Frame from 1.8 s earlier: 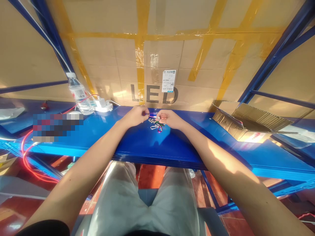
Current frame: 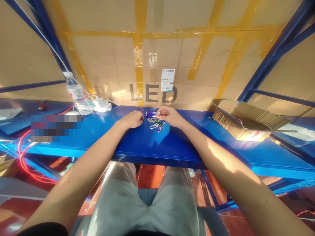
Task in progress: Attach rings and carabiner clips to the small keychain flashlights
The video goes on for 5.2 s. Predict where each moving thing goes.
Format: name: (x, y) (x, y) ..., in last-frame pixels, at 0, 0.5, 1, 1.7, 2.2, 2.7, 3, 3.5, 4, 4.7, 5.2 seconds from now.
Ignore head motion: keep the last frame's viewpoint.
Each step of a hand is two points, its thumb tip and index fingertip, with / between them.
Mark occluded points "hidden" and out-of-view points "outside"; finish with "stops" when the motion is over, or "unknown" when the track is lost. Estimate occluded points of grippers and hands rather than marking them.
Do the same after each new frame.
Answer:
silver keychain flashlight: (158, 115) (158, 115) (158, 115) (157, 115) (156, 115) (155, 114) (150, 110) (146, 104) (150, 113) stops
left hand: (140, 122)/(142, 124) (138, 122)/(141, 123) (142, 122)/(144, 123) (155, 115)/(158, 116) (157, 114)/(154, 111) (157, 114)/(154, 111) (151, 108)/(148, 106) (150, 105)/(144, 100) (150, 113)/(153, 112) (155, 115)/(156, 114) (157, 114)/(156, 115)
right hand: (158, 119)/(158, 115) (159, 119)/(158, 116) (159, 120)/(158, 116) (157, 119)/(158, 116) (155, 121)/(157, 113) (155, 119)/(157, 116) (162, 118)/(158, 119) (162, 121)/(161, 124) (159, 114)/(160, 113) stops

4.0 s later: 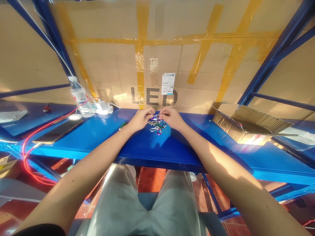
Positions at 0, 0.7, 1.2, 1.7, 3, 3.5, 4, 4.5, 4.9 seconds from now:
silver keychain flashlight: (151, 116) (154, 117) (154, 116) (155, 117) (157, 118) stops
left hand: (151, 116)/(154, 115) (155, 118)/(157, 117) (158, 117)/(157, 118) (156, 117)/(155, 121) (158, 118)/(158, 120) (157, 116)/(157, 122) (157, 117)/(159, 120) (157, 118)/(159, 121) (159, 118)/(161, 119)
right hand: (160, 116)/(160, 115) (159, 117)/(159, 116) (160, 116)/(159, 117) (161, 117)/(159, 119) (161, 120)/(163, 123) (161, 118)/(163, 122) (162, 119)/(164, 121) stops

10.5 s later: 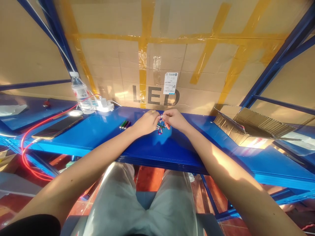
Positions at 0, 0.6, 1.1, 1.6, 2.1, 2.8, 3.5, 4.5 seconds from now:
silver keychain flashlight: (160, 117) (160, 117) (160, 117) (160, 114) (151, 113) (153, 112) (156, 113) (156, 116)
silver carabiner clip: (154, 129) (154, 129) (154, 129) (154, 129) (154, 129) (162, 114) (161, 115) (162, 116)
small flashlight end cap with ring: (162, 117) hidden hidden (162, 113) (155, 113) (156, 112) (159, 113) (159, 116)
left hand: (159, 116)/(159, 121) (160, 117)/(160, 120) (160, 118)/(160, 121) (158, 113)/(158, 115) (150, 114)/(153, 113) (153, 112)/(154, 112) (157, 113)/(159, 115) (156, 116)/(157, 121)
right hand: (163, 119)/(164, 121) (162, 120)/(166, 120) (162, 121)/(165, 118) (160, 112)/(162, 116) (155, 129)/(155, 128) (163, 115)/(163, 113) (164, 113)/(163, 115) (165, 114)/(163, 115)

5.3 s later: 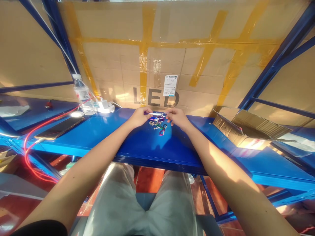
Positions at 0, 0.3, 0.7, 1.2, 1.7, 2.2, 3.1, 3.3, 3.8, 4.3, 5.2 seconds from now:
silver keychain flashlight: (156, 114) (153, 116) (156, 117) (157, 119) (155, 123) stops
silver carabiner clip: (165, 115) (162, 117) (163, 122) (165, 130) (165, 132) stops
left hand: (152, 115)/(152, 115) (150, 116)/(150, 116) (157, 118)/(157, 116) (148, 98)/(159, 104) (143, 99)/(161, 106) stops
right hand: (166, 116)/(166, 114) (166, 119)/(166, 117) (159, 118)/(159, 120) (156, 125)/(158, 124) (158, 128)/(154, 127) (158, 127)/(153, 127) (159, 127)/(160, 127) (159, 126)/(156, 127) stops

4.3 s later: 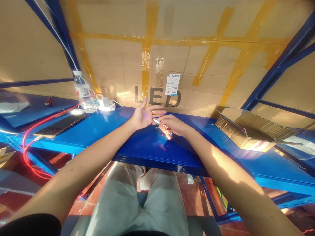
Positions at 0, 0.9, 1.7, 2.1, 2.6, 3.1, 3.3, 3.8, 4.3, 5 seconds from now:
silver keychain flashlight: (157, 121) (157, 121) (158, 120) (158, 120) (158, 121) (162, 116) (161, 117) (164, 112) (164, 116) (162, 117)
left hand: (145, 97)/(164, 105) (145, 97)/(164, 106) (145, 95)/(163, 108) (145, 95)/(163, 107) (145, 96)/(163, 107) (161, 114)/(161, 113) (162, 118)/(158, 116) (157, 118)/(157, 118) (156, 124)/(165, 124) (151, 121)/(160, 121)
right hand: (159, 125)/(155, 126) (159, 125)/(157, 127) (158, 123)/(159, 126) (157, 124)/(161, 127) (157, 123)/(160, 126) (162, 120)/(164, 118) (162, 122)/(163, 117) (169, 113)/(167, 113) (169, 117)/(166, 116) (168, 118)/(164, 117)

